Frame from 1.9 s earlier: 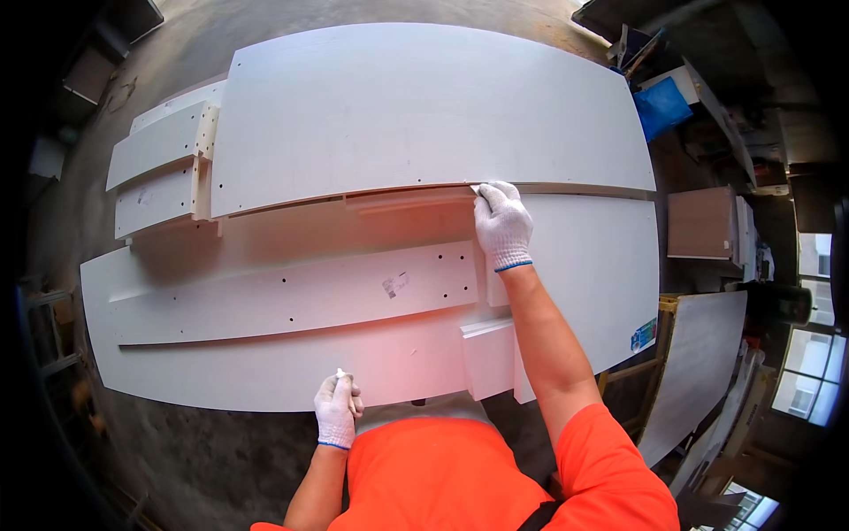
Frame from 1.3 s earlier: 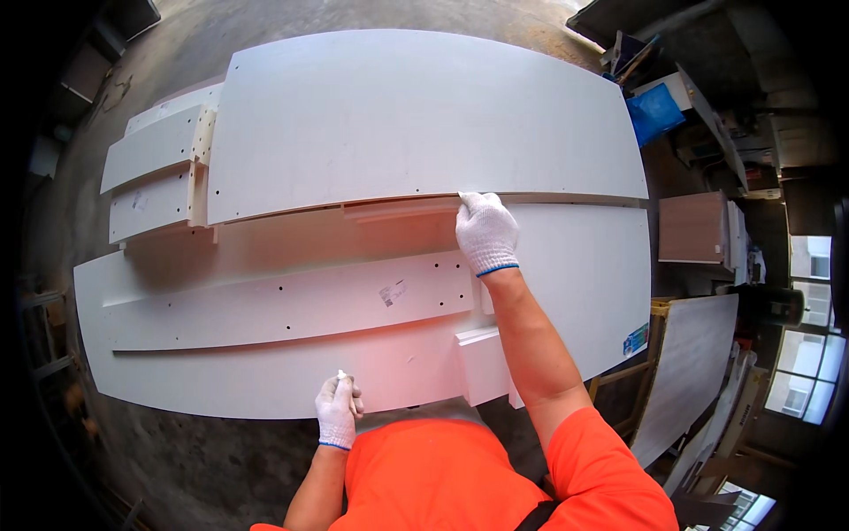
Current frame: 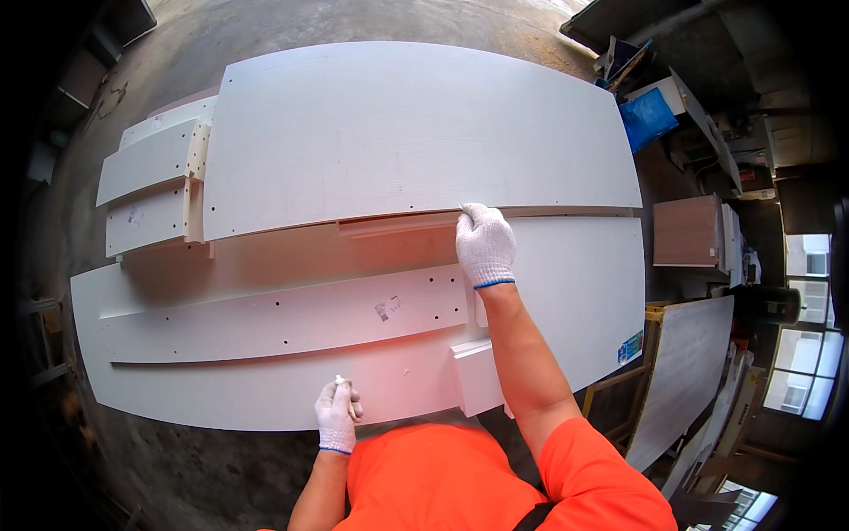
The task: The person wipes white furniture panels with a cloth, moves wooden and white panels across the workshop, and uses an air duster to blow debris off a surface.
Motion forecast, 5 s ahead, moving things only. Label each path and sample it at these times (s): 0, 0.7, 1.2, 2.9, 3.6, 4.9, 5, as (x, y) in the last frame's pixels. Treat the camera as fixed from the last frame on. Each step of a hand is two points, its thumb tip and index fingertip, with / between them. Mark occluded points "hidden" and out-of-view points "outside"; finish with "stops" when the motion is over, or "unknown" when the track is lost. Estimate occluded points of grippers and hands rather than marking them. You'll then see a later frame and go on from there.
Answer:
small white glue tube: (340, 381) (340, 379) (339, 376) (273, 443) (271, 457) (284, 456) (286, 452)
thin metal scraper blade: (463, 207) (457, 206) (416, 335) (296, 444) (291, 457) (311, 452) (315, 450)
left hand: (343, 382)/(351, 386) (344, 381)/(351, 383) (341, 377)/(351, 379) (250, 430)/(242, 401) (257, 445)/(259, 430) (270, 452)/(272, 439) (268, 451)/(272, 443)
right hand: (464, 216)/(464, 210) (462, 212)/(462, 210) (416, 341)/(418, 325) (286, 458)/(287, 447) (287, 471)/(289, 457) (301, 467)/(297, 457) (302, 467)/(297, 453)

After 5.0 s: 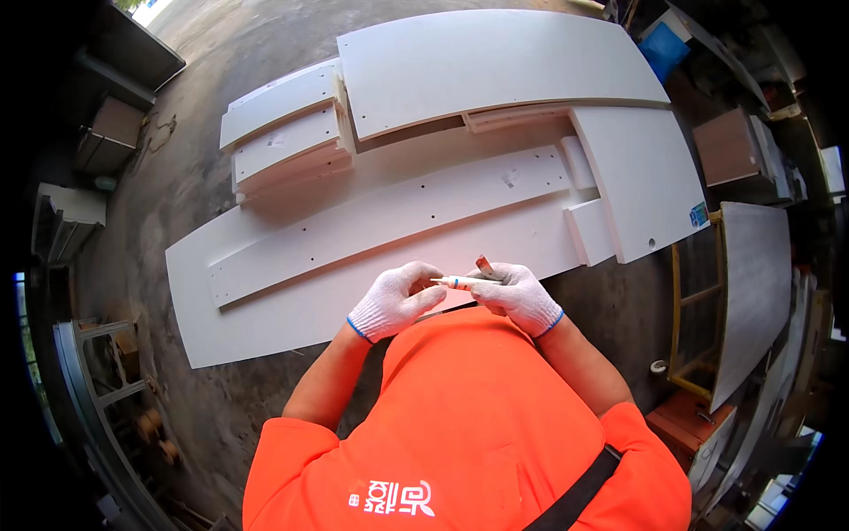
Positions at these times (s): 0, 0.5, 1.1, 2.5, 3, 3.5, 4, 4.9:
small white glue tube: (456, 281) (460, 297) (448, 259) hidden hidden hidden hidden hidden
thin metal scraper blade: (486, 268) (476, 280) (459, 244) hidden hidden hidden hidden hidden
left hand: (437, 287)/(440, 281) (444, 298)/(442, 307) (437, 345)/(413, 340) (414, 488)/(417, 486) (400, 490)/(403, 485) outside outside outside
right hand: (475, 288)/(465, 286) (470, 294)/(473, 301) (452, 257)/(454, 259) (308, 379)/(309, 374) (273, 502)/(271, 495) (250, 501)/(250, 497) outside outside

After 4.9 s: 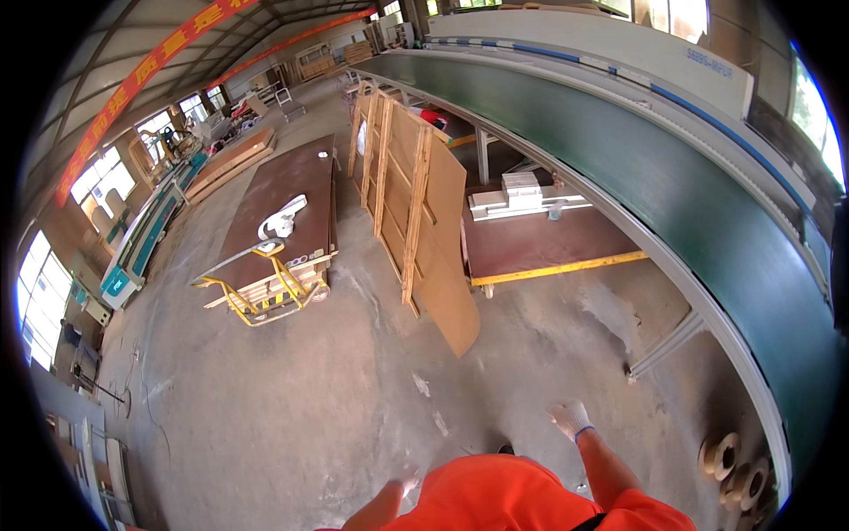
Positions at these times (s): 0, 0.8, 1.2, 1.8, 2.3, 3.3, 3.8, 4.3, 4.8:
wooden slat frame: (389, 192) (397, 152) (390, 160) (344, 188) (355, 191) (370, 174) (369, 167) (358, 167) (358, 167)
large thin brown board: (422, 219) (432, 197) (421, 199) (405, 201) (429, 216) (432, 187) (428, 185) (422, 179) (397, 188)
left hand: (416, 469)/(413, 468) (449, 141)/(433, 134) (426, 144)/(416, 139) (324, 176)/(315, 168) (344, 171)/(337, 162) (370, 161)/(367, 159) (378, 169)/(378, 164) (346, 131)/(349, 125) (368, 129)/(380, 122)
right hand: (549, 408)/(548, 410) (456, 163)/(454, 168) (432, 184)/(429, 174) (430, 190)/(423, 182) (439, 163)/(442, 164) (441, 161)/(444, 163) (442, 161)/(449, 159) (425, 158)/(432, 161) (384, 154)/(389, 157)

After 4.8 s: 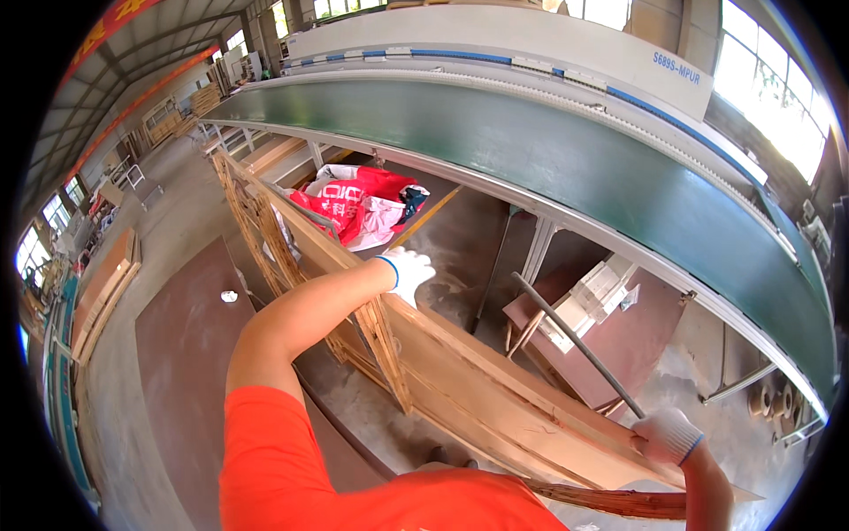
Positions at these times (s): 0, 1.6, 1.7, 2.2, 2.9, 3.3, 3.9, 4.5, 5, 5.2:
wooden slat frame: (378, 345) (378, 345) (378, 345) (378, 345) (366, 370) (372, 355) (349, 300) (313, 251) (289, 242) (292, 238)
large thin brown board: (464, 372) (421, 337) (414, 331) (388, 306) (378, 358) (388, 345) (370, 297) (332, 250) (314, 244) (309, 232)
left hand: (410, 308)/(423, 275) (284, 197)/(288, 194) (284, 195)/(288, 193) (260, 198)/(265, 197) (272, 245)/(275, 246) (290, 268)/(284, 242) (295, 233)/(288, 210) (256, 186)/(251, 168) (236, 180)/(233, 167) (246, 175)/(245, 161)

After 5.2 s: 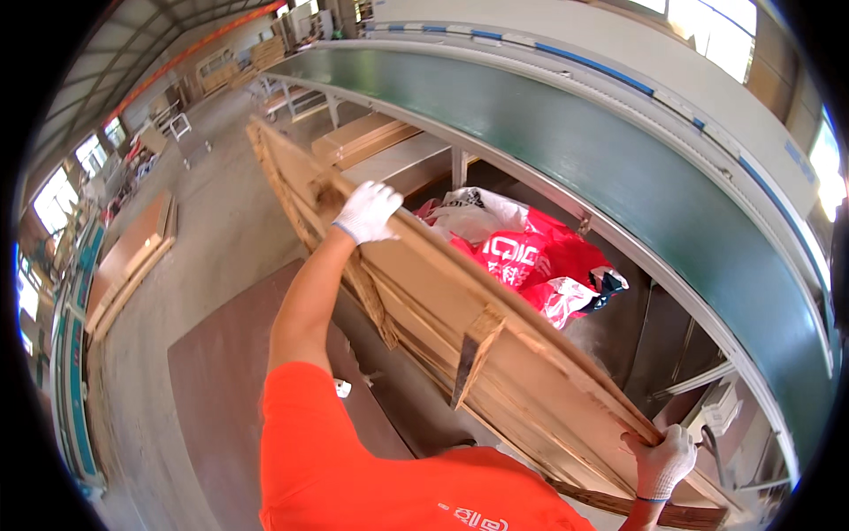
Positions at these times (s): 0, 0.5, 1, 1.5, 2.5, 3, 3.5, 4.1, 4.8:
wooden slat frame: (458, 339) (534, 364) (596, 425) (596, 425) (596, 425) (596, 425) (596, 425) (596, 425) hidden
large thin brown board: (478, 325) (572, 372) (637, 438) (637, 438) (637, 438) (637, 438) (637, 438) (637, 438) hidden
brown platform cart with gray handle and white parts: (710, 418) (710, 418) (710, 418) (710, 418) (701, 463) (706, 482) (701, 509) outside outside
left hand: (396, 234)/(396, 204) (415, 203)/(419, 174) (709, 482)/(727, 469) (698, 509)/(716, 494) (686, 517)/(685, 511) outside unknown
right hand: (631, 442)/(663, 443) (662, 476)/(692, 460) outside outside outside unknown

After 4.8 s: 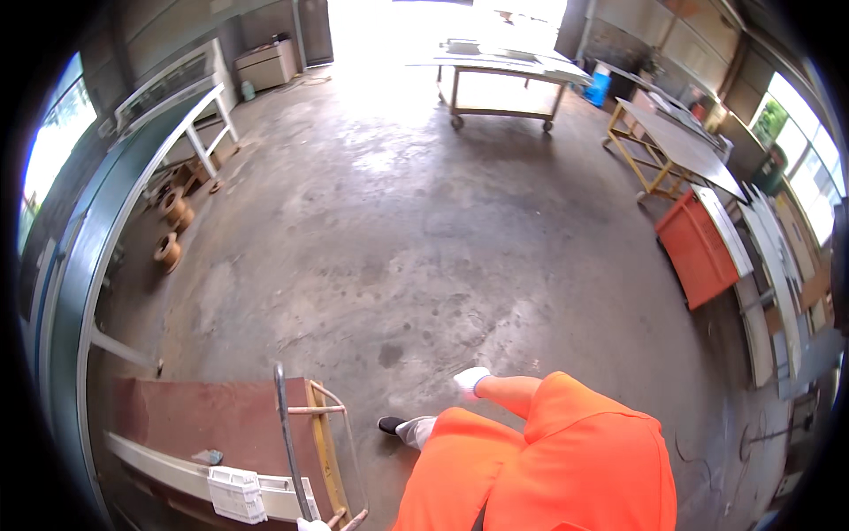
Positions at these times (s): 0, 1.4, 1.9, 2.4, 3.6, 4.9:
brown platform cart with gray handle and white parts: (212, 438) (322, 355) hidden hidden hidden hidden
left hand: (312, 514)/(310, 514) (472, 320)/(464, 326) (569, 189)/(563, 193) (558, 144)/(555, 147) (571, 89)/(568, 93) (602, 77)/(601, 79)
right hand: (471, 392)/(470, 390) (644, 287)/(647, 291) (645, 214)/(647, 219) (643, 195)/(643, 199) (597, 84)/(591, 87) (639, 99)/(641, 99)

